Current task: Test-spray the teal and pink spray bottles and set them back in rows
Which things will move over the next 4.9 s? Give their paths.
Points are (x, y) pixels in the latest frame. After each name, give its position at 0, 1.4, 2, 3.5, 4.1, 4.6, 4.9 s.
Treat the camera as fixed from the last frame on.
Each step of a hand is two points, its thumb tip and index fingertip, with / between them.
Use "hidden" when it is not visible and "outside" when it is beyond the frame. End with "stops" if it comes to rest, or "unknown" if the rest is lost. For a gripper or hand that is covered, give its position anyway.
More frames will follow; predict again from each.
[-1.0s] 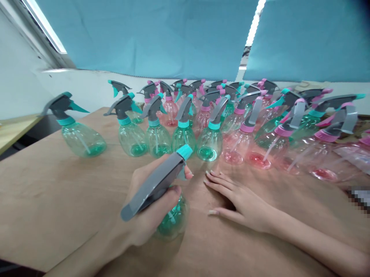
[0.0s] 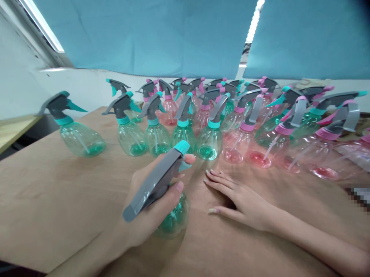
left hand: (183, 185)/(194, 156) (179, 183)/(195, 156) (180, 189)/(183, 186) (184, 178)/(193, 156) (186, 185)/(193, 157) (179, 186)/(192, 169) (181, 187)/(183, 185)

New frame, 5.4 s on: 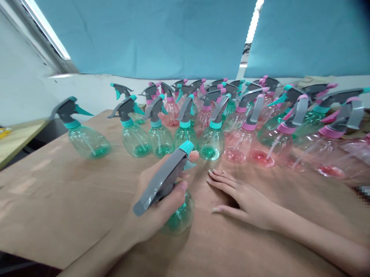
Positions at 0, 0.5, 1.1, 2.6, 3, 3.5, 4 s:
teal spray bottle with grey head: (175, 195) (175, 196) (173, 197) (174, 196) (159, 202) (92, 161) (101, 146)
left hand: (186, 181)/(195, 155) (187, 185)/(195, 154) (189, 189)/(197, 156) (195, 195)/(186, 154) (168, 211)/(167, 191) (94, 158)/(96, 153) (104, 142)/(101, 136)
right hand: (216, 212)/(206, 181) (216, 212)/(207, 181) (216, 212)/(207, 181) (216, 212)/(207, 181) (213, 207)/(206, 184) (192, 201)/(186, 191) (151, 173)/(153, 170)

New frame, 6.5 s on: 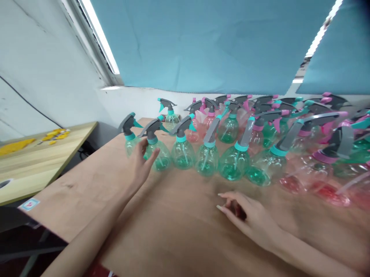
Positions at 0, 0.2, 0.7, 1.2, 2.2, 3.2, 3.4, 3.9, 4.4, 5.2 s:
teal spray bottle with grey head: (183, 146) (183, 146) (183, 146) (182, 148) (181, 175) (223, 247) (227, 257) (234, 243) (233, 223) (235, 223)
left hand: (158, 150)/(151, 141) (159, 150)/(151, 141) (150, 153)/(143, 145) unknown
right hand: (224, 211)/(221, 202) (220, 206)/(217, 199) (180, 167)/(189, 144) (175, 154)/(186, 136) (171, 186)/(186, 166) outside/(220, 231) outside/(227, 222) (254, 261)/(241, 212) (260, 248)/(246, 211) (263, 246)/(248, 211)

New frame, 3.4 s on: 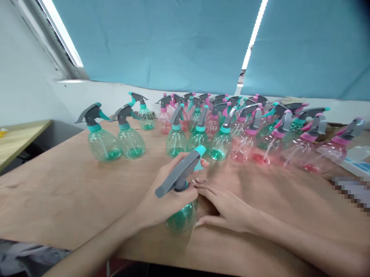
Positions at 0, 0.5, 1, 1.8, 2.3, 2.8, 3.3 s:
teal spray bottle with grey head: (181, 195) (186, 185) (188, 176) (189, 175) (186, 174) (183, 175) (183, 174)
left hand: (192, 188)/(207, 163) (194, 173)/(203, 166) (198, 170)/(208, 155) (197, 170)/(211, 152) (193, 166)/(206, 151) (191, 164)/(197, 160) (192, 162)/(197, 154)
right hand: (198, 229)/(191, 189) (210, 211)/(202, 181) (214, 201)/(206, 179) (216, 199)/(208, 179) stops

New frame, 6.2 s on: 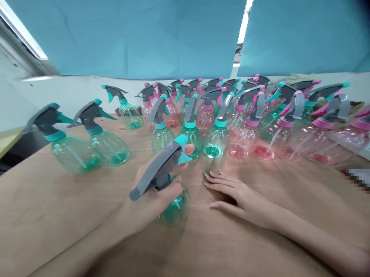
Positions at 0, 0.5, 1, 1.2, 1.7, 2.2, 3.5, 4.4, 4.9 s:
teal spray bottle with grey head: (169, 190) (173, 189) (178, 187) (178, 185) hidden hidden (177, 180) stops
left hand: (181, 176)/(185, 158) (187, 174)/(194, 147) (187, 171)/(193, 143) (187, 171)/(193, 143) unknown

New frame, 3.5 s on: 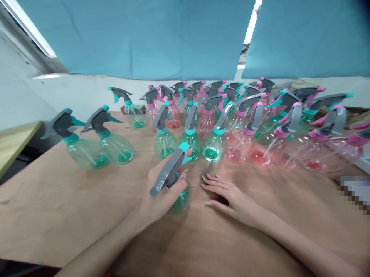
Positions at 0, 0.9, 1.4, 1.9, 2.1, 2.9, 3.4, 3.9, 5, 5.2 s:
teal spray bottle with grey head: (176, 185) (175, 186) (174, 183) (173, 194) (164, 200) (131, 156) (135, 147) (135, 145) (132, 147) (132, 147)
teal spray bottle with grey head: (164, 138) (164, 138) (164, 138) (164, 138) (164, 138) (162, 142) (164, 142) (163, 147) (170, 187) (183, 201)
left hand: (186, 174)/(191, 152) (183, 174)/(187, 166) (186, 172)/(182, 152) (181, 193)/(180, 174) (174, 200)/(171, 181) (142, 150)/(130, 148) (147, 142)/(131, 134) (146, 140)/(130, 138) (177, 197)/(167, 163) (198, 202)/(191, 167)
right hand: (208, 205)/(200, 186) (208, 205)/(200, 186) (207, 205)/(200, 186) (206, 202)/(199, 187) (204, 199)/(199, 188) (160, 152)/(168, 133) (155, 145)/(164, 134) (154, 152)/(165, 142) (173, 200)/(178, 185) (170, 222)/(179, 197)

